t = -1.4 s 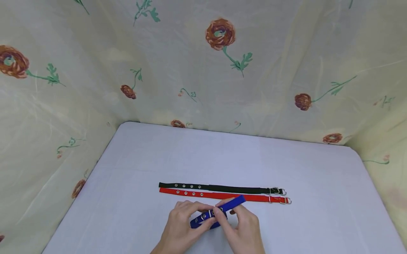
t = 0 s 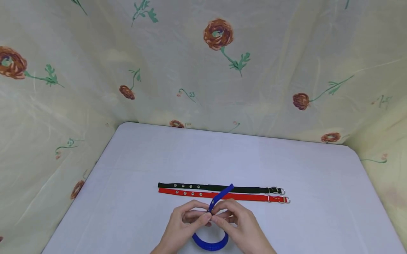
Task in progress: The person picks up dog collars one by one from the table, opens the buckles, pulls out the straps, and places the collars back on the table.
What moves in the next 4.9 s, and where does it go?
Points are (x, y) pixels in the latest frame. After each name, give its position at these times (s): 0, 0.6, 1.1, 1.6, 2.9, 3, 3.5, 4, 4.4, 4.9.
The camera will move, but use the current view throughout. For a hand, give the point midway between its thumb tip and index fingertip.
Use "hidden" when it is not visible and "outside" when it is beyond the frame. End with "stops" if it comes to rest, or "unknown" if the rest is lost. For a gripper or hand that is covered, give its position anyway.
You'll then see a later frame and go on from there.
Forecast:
right hand: (218, 207) (218, 209) (223, 204) (234, 194) (224, 204) (222, 205) (229, 199) (228, 201) (223, 205) (226, 203)

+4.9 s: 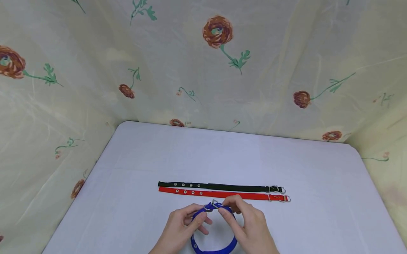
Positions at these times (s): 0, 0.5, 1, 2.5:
blue dog collar: (214, 229) (221, 236) (224, 228) (224, 176)
left hand: (217, 205) (213, 205) (197, 192) (176, 169)
right hand: (226, 202) (242, 190) (264, 182) (288, 168)

